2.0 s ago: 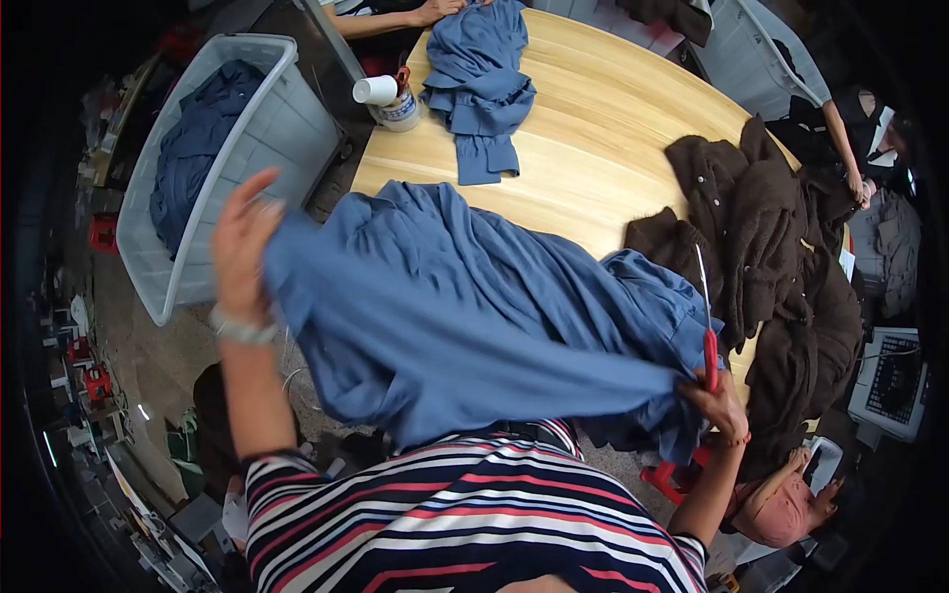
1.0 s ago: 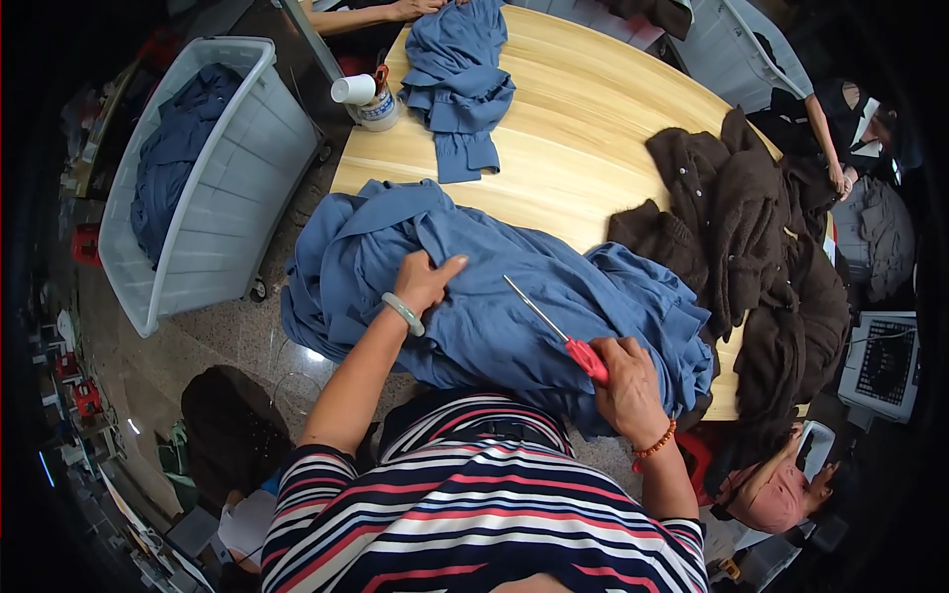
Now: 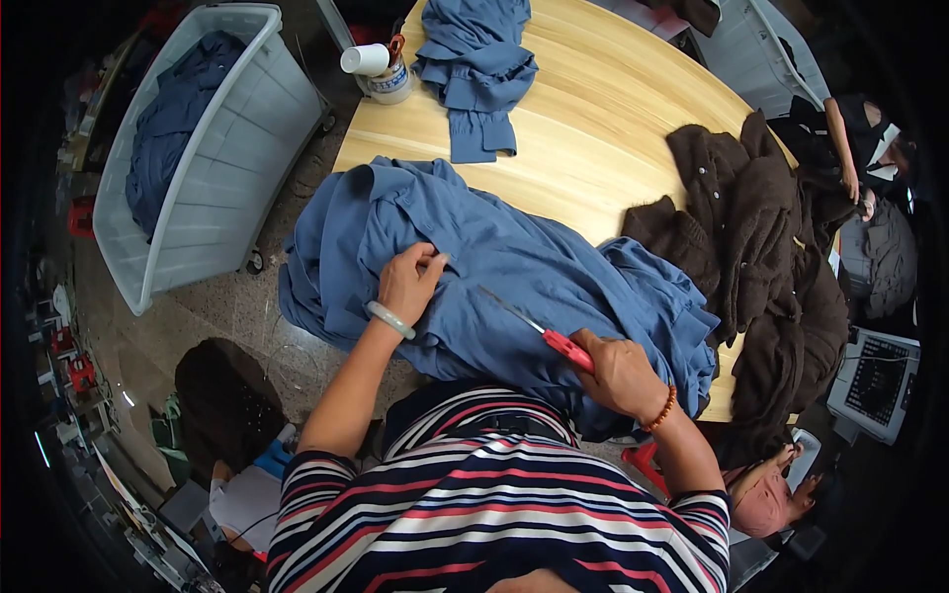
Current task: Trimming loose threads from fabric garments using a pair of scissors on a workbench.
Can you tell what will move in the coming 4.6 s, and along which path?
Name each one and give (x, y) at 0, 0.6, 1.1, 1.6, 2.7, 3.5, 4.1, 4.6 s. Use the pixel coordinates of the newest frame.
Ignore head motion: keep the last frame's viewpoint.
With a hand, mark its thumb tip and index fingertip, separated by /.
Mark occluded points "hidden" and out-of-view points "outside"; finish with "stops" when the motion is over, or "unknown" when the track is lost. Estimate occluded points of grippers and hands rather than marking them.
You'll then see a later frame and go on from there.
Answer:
red-handled scissors: (547, 335) (528, 363) (522, 368) (532, 363) (465, 389) (621, 220) (542, 265) (546, 270)
blue collared shirt: (504, 289) (507, 288) (502, 285) (501, 276) (506, 292) (614, 185) (623, 207) (623, 207)
blue collared shirt: hidden hidden hidden hidden hidden (485, 293) (477, 285) (487, 237)
left hand: (446, 256)/(433, 255) (436, 306)/(429, 299) (415, 328)/(405, 301) (443, 301)/(431, 294) (406, 320)/(410, 320) (508, 99)/(501, 71) (411, 198)/(394, 190) (357, 151)/(355, 144)
right hand: (575, 367)/(578, 347) (562, 390)/(565, 369) (553, 395)/(553, 371) (562, 390)/(569, 372) (509, 413)/(509, 390) (632, 253)/(636, 227) (568, 301)/(564, 261) (559, 317)/(568, 280)

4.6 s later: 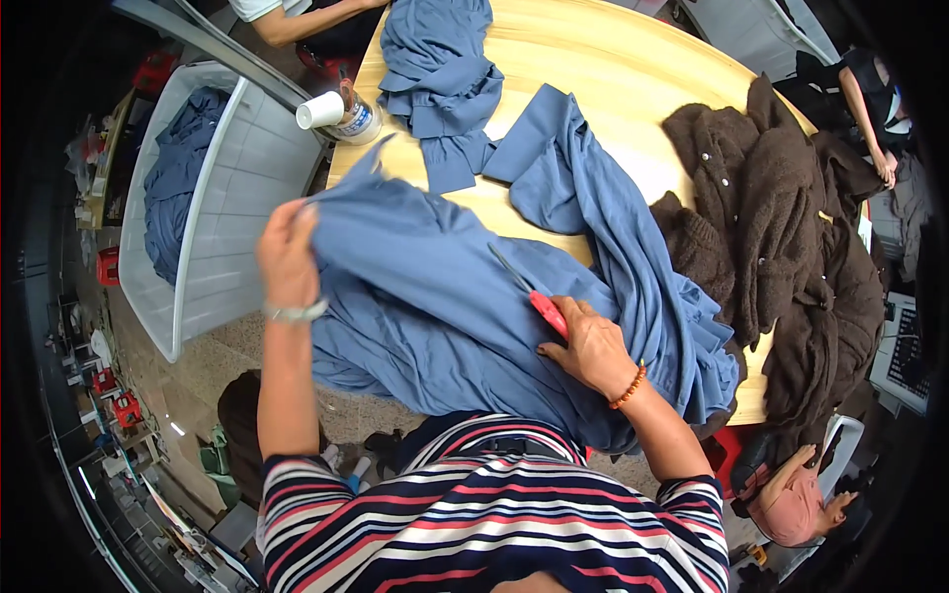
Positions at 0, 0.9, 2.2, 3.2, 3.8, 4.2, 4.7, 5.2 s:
red-handled scissors: (534, 296) (501, 369) (501, 336) (506, 296) (519, 282) (533, 261) (548, 299) (500, 312)
blue collared shirt: (452, 282) (502, 302) (509, 290) (497, 293) (466, 306) (424, 265) (451, 285) (480, 253)
left hand: (318, 210)/(319, 201) (452, 340)/(449, 307) (428, 250)/(429, 243) (445, 215)/(438, 223) (463, 217)/(464, 231) (467, 207)/(468, 213) (420, 322)/(415, 312) (412, 111)/(425, 93)
right hand: (552, 345)/(558, 305) (528, 395)/(533, 371) (518, 366)/(530, 344) (523, 328)/(541, 316) (533, 314)/(552, 298) (535, 292)/(547, 279) (566, 332)/(566, 318) (518, 344)/(509, 305)

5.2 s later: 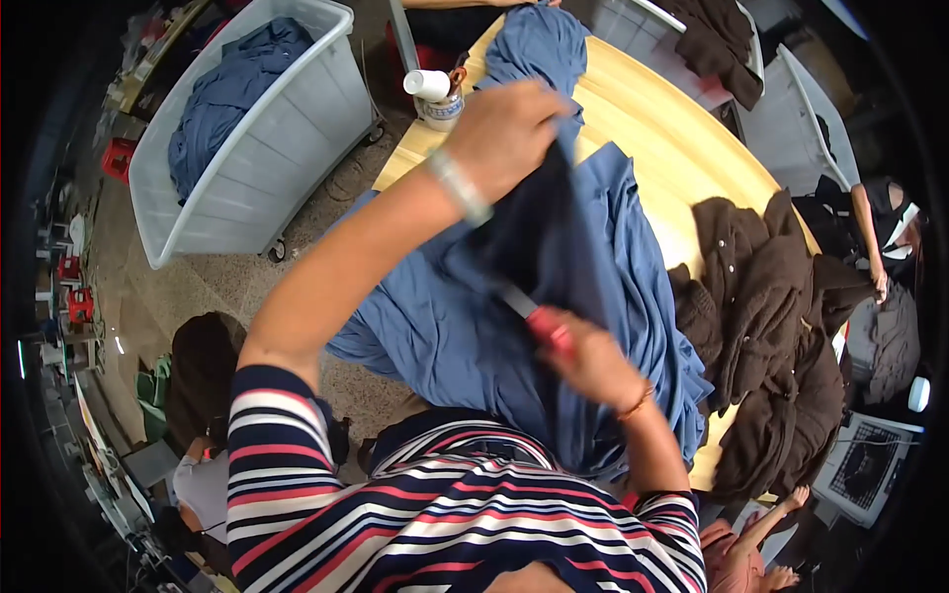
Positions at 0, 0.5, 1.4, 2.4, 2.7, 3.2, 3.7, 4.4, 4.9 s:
red-handled scissors: (537, 317) (628, 303) (596, 312) (580, 289) (527, 318) (460, 412) (462, 410) (587, 325) (455, 383)
blue collared shirt: (541, 259) (622, 261) stops
blue collared shirt: (423, 326) (477, 326) (463, 330) (442, 298) (439, 292) (385, 334) (378, 337) (471, 315) (435, 287)
left hand: (552, 123)/(565, 114) (407, 241)/(414, 213) (351, 285)/(349, 278) (347, 148)/(329, 161) (421, 101)/(403, 123) (241, 259)/(245, 268) (248, 284)/(252, 285) (360, 241)/(338, 216) (320, 210)/(320, 214)
right hand: (544, 349)/(547, 313) (630, 334)/(638, 307) (589, 350)/(598, 326) (571, 325)/(582, 304) (526, 358)/(536, 326) (496, 432)/(483, 406) (494, 430)/(483, 404) (575, 363)/(581, 342) (470, 412)/(475, 377)

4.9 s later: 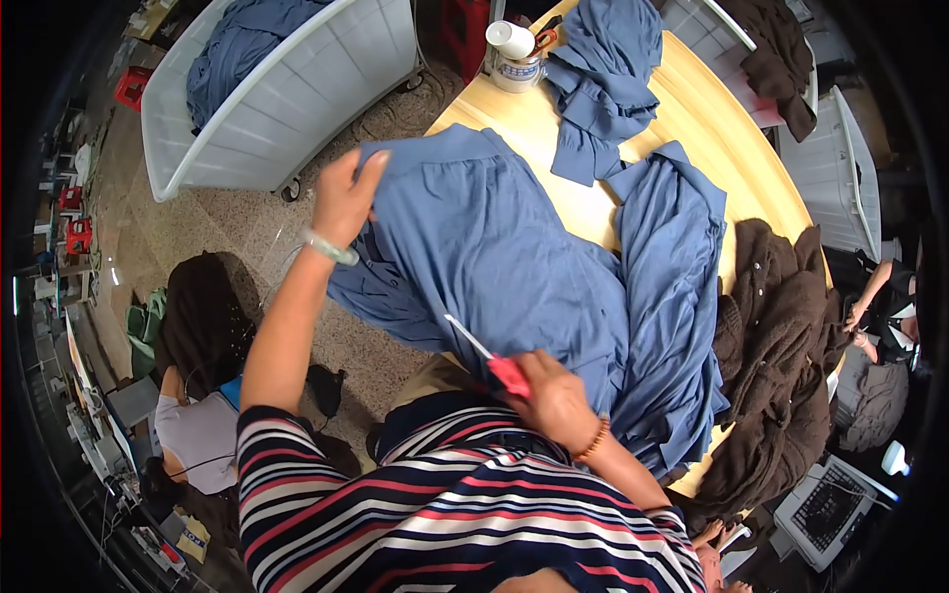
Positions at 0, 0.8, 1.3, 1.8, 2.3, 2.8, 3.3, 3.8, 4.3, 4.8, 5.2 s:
red-handled scissors: (494, 362) (686, 360) (686, 448) (648, 481) (624, 421) (603, 428) (601, 426) (600, 416) (624, 399) (620, 397) (646, 422)
blue collared shirt: (497, 259) (562, 304) (561, 340) (532, 346) (490, 360) (463, 371) (445, 378) (444, 381) (414, 416) (191, 245) (550, 332)
left hand: (376, 152)/(373, 156) (542, 90)/(534, 104) (499, 287)/(562, 241) (454, 360)/(491, 360) (447, 335)/(491, 328) (419, 343)/(426, 341) (359, 376)/(374, 345) (385, 394)/(386, 372) (310, 445)/(326, 362) (187, 400)/(207, 332) (535, 466)/(591, 405)
right hand: (504, 395)/(516, 359) (658, 380)/(666, 375) (661, 458)/(664, 455) (625, 489)/(631, 485) (612, 446)/(617, 439) (592, 451)/(595, 439) (589, 447)/(591, 438) (589, 440)/(592, 431) (603, 420)/(608, 412) (600, 418)/(607, 407) (619, 435)/(625, 419)

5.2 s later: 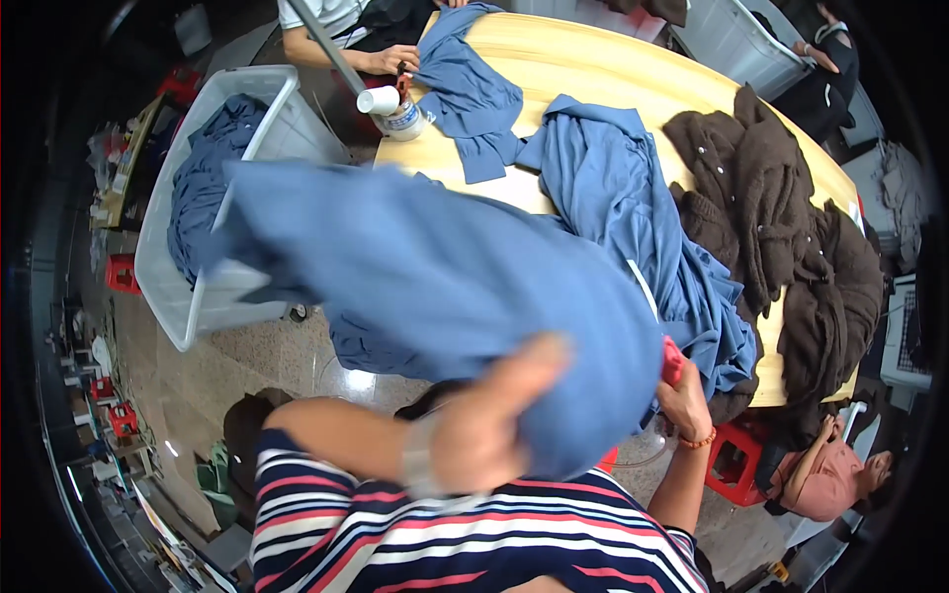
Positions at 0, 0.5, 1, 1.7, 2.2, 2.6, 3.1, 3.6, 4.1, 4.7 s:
red-handled scissors: (664, 341) (700, 325) (696, 279) (537, 299) (578, 304) (597, 262) (543, 301) (540, 291) (502, 342) (485, 319)
blue collared shirt: (474, 289) (523, 283) (542, 294) (505, 307) (469, 303) (501, 286) (499, 276) (484, 282) stops
left hand: (524, 417)/(540, 332) (597, 381)/(607, 369) (646, 447)/(652, 428) (386, 284)/(360, 280) (301, 218)/(304, 219) (393, 248)/(404, 245) (448, 252)/(444, 260) (437, 299)/(423, 289) (444, 293)/(439, 295) (415, 300)/(413, 297)
right hand: (644, 367)/(642, 350) (679, 350)/(678, 336) (684, 312)/(687, 289) (562, 330)/(557, 304) (587, 351)/(571, 326) (595, 292)/(595, 276) (550, 329)/(564, 309) (550, 319)/(556, 299) (525, 364)/(531, 344) (505, 344)/(518, 328)

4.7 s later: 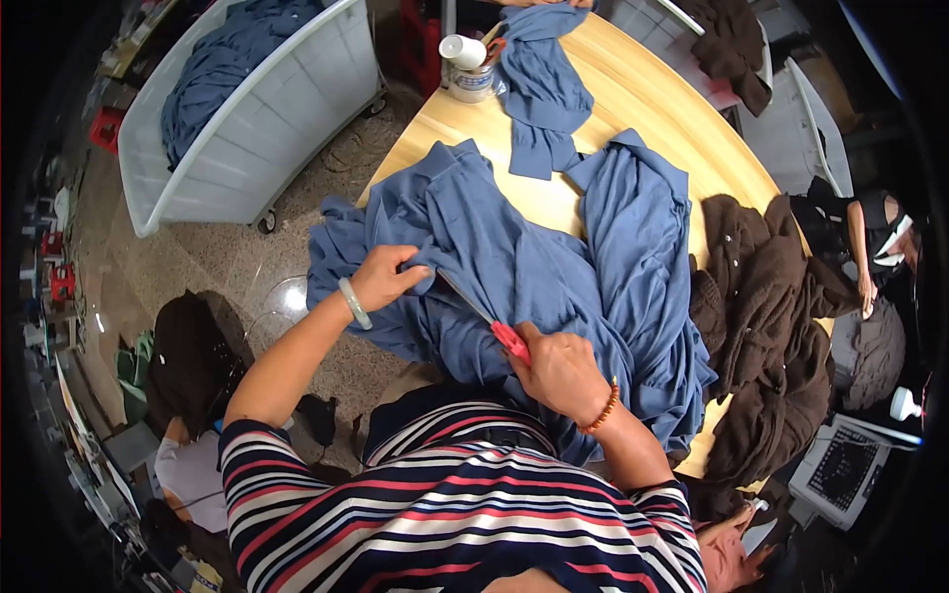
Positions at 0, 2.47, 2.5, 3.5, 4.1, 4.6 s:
red-handled scissors: (495, 326) (607, 302) (605, 301) (493, 385) (604, 353) (468, 396)
blue collared shirt: (504, 282) (690, 224) stops
blue collared shirt: hidden (443, 267) (435, 276) (420, 306) (507, 254) (439, 302)
left hand: (422, 275)/(420, 270) (319, 227)/(314, 227) (306, 241)/(301, 242) (228, 273)/(228, 265) (385, 133)/(409, 112) (309, 245)/(302, 239)
right hand: (507, 359)/(524, 347) (606, 333)/(612, 304) (606, 333)/(611, 304) (532, 408)/(507, 381) (604, 390)/(600, 360) (505, 416)/(485, 390)

